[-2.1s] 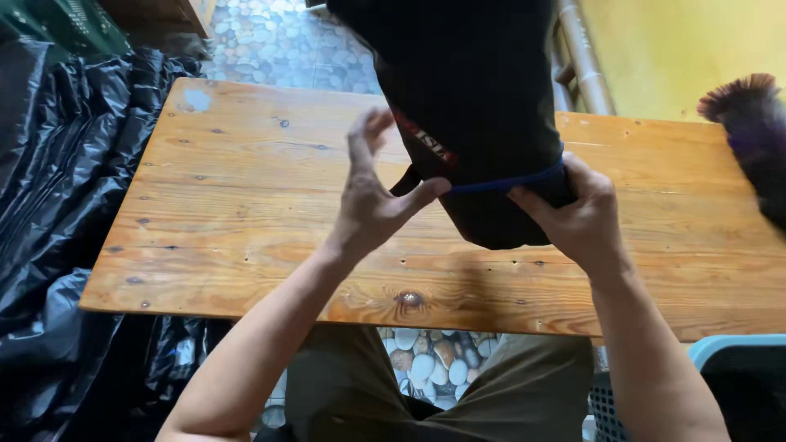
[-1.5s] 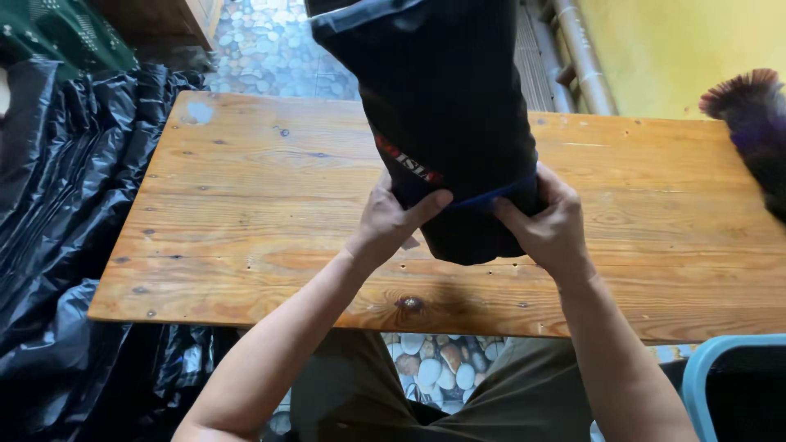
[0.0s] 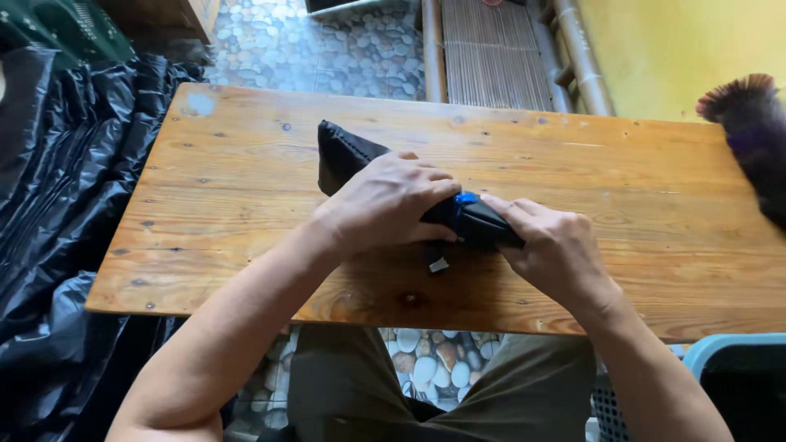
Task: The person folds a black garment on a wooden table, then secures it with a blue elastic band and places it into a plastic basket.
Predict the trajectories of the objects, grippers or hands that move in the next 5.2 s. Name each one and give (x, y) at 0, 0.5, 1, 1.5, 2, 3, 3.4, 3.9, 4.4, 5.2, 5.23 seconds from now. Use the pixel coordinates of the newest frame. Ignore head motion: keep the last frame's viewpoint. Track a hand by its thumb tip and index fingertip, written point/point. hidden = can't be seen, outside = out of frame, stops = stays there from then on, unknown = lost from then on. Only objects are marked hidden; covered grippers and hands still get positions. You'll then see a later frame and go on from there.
black pouch with blue zipper: (387, 184) (406, 217) (389, 250) (399, 269) (403, 261) (466, 213) (469, 218) (477, 224) (460, 221) stops
folded black garment: (486, 225) (487, 211) (483, 219) (494, 234) (490, 227) (538, 198) (529, 199) hidden hidden hidden hidden
left hand: (456, 245)/(443, 201) (436, 208)/(435, 173) (424, 188)/(407, 201) (461, 218)/(452, 232) (474, 210)/(454, 221) (490, 221)/(477, 183) (483, 218)/(470, 183) (477, 213)/(467, 180) (456, 201)/(452, 178) (461, 203)/(457, 173) (461, 202)/(457, 179)
right hand: (496, 246)/(484, 202) (506, 229)/(479, 206) (509, 245)/(478, 228) (515, 279)/(478, 262) (476, 282)/(467, 270) (542, 216)/(532, 175) (528, 196)/(520, 188) (500, 186)/(491, 178) (480, 227)/(480, 167) (480, 202)/(462, 180) (480, 205)/(462, 181)

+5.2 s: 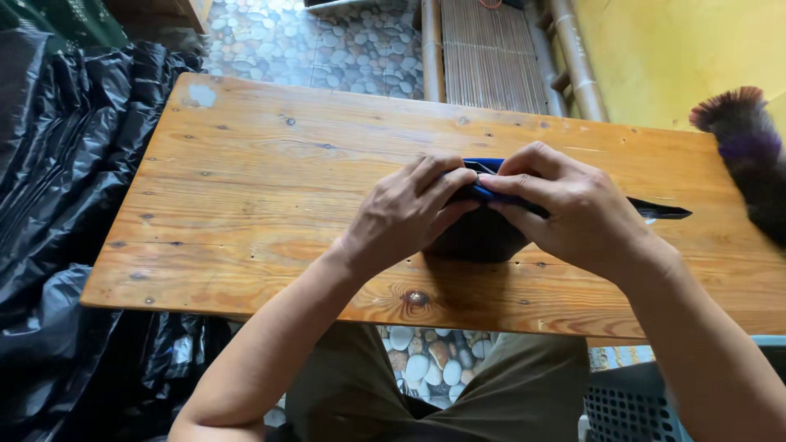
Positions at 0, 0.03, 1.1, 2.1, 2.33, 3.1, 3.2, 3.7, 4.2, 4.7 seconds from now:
black pouch with blue zipper: (479, 221) (479, 221) (491, 229) (501, 227) (504, 227) (510, 225) (510, 225) (520, 223) stops
left hand: (475, 203)/(473, 173) (475, 203)/(472, 179) (484, 217)/(458, 204) (490, 208)/(463, 209) (488, 212)/(481, 202) (494, 217)/(481, 209) (494, 220)/(479, 211) (523, 239)/(518, 202) (516, 222)/(498, 215) (515, 222)/(498, 211)
right hand: (493, 203)/(477, 180) (493, 206)/(476, 181) (509, 229)/(504, 209) (505, 217)/(501, 184) (506, 218)/(510, 189) (527, 233)/(538, 207) (528, 233)/(538, 215) (536, 231)/(537, 215) (536, 234)/(549, 193) (544, 226)/(540, 209)

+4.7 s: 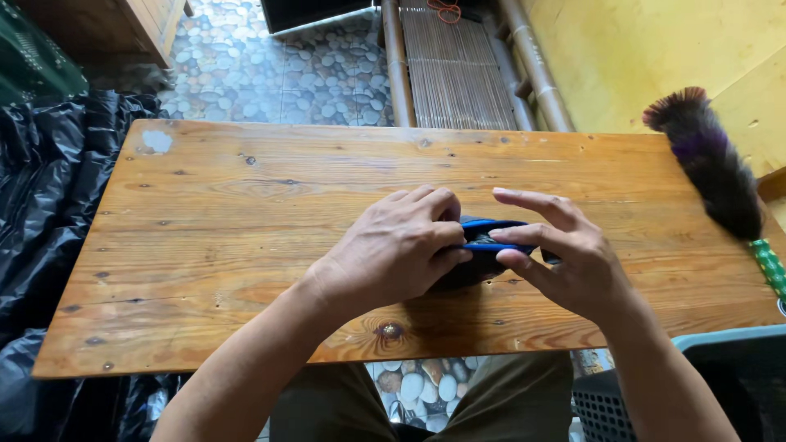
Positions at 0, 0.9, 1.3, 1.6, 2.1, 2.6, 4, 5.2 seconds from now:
black pouch with blue zipper: (474, 258) (458, 253) (451, 254) (445, 256) (439, 255) stops
left hand: (471, 255)/(454, 244) (462, 237)/(452, 221) (451, 232)/(446, 216) (448, 226)/(441, 220) (434, 240)/(421, 216) (428, 237)/(412, 226) (424, 224)/(413, 223) (431, 223)/(429, 214)
right hand: (501, 255)/(495, 239) (474, 225)/(475, 216) (476, 227)/(476, 219) (459, 232)/(458, 216) (462, 227)/(465, 218) (461, 227)/(465, 219) (459, 228)/(463, 217) (458, 230)/(451, 220)

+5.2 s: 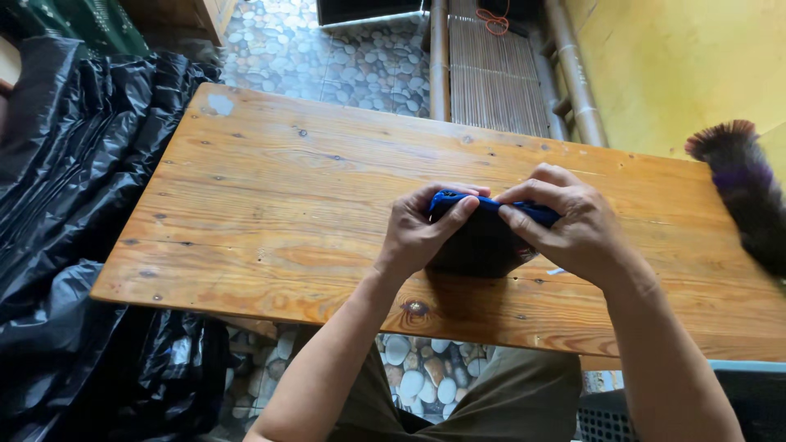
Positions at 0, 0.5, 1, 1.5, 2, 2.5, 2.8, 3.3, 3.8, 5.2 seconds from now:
left hand: (480, 204)/(478, 196) (468, 209)/(471, 193) (473, 212)/(471, 203) (470, 214)/(470, 202) (446, 216)/(461, 211) (464, 221)/(459, 221) (467, 214)/(459, 220) (453, 213)/(451, 191) (450, 207)/(446, 195) (503, 233)/(508, 213)
right hand: (504, 215)/(498, 204) (451, 219)/(417, 205) (451, 220)/(452, 202) (441, 223)/(450, 205) (434, 199)/(451, 201) (430, 197)/(441, 206) (438, 188)/(456, 188) (448, 184)/(466, 195) (483, 183)/(500, 194) (511, 241)/(494, 218)

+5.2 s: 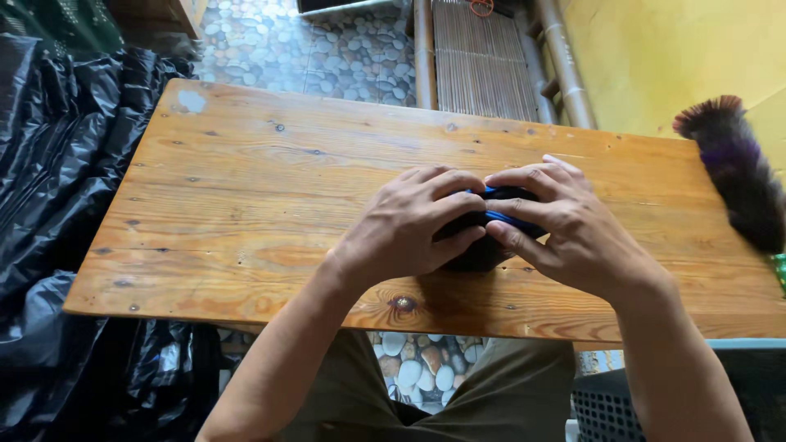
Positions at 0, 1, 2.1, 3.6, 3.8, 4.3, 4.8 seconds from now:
black pouch with blue zipper: (476, 236) (497, 237) (501, 236) (505, 238) (505, 238) (497, 239) (489, 240)
left hand: (483, 226)/(487, 206) (491, 230)/(483, 205) (500, 223)/(485, 222) (501, 225)/(485, 223) (501, 226)/(489, 220) (504, 227)/(498, 202) (498, 223)/(492, 211)
right hand: (492, 234)/(474, 210) (508, 224)/(513, 213) (520, 223)/(530, 178) (535, 209)/(538, 178) (528, 211)/(525, 200) (529, 212)/(526, 203) (507, 219)/(507, 199)

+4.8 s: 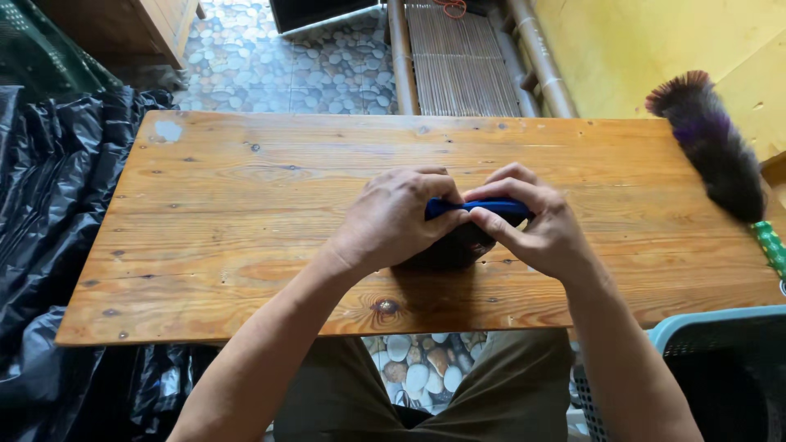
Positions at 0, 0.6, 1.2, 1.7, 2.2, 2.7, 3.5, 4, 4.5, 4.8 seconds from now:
black pouch with blue zipper: (454, 237) (441, 231) (439, 233) (440, 233) (444, 240) (453, 238) (457, 204) (465, 193) (453, 167) (455, 175)
left hand: (461, 220)/(455, 209) (416, 200)/(423, 196) (394, 200)/(405, 208) (409, 206)/(419, 206) (456, 199)/(460, 211) (494, 202)/(501, 204) (433, 144)/(403, 97) (486, 150)/(458, 161) (421, 126)/(415, 137) (426, 128)/(422, 154)
right hand: (470, 215)/(468, 196) (473, 212)/(474, 201) (475, 212)/(474, 203) (476, 212)/(475, 203) (476, 219)/(478, 212) (479, 222)/(492, 165) (491, 170)/(499, 161) (483, 166)/(508, 117) (476, 142)/(481, 155) (476, 143)/(481, 164)

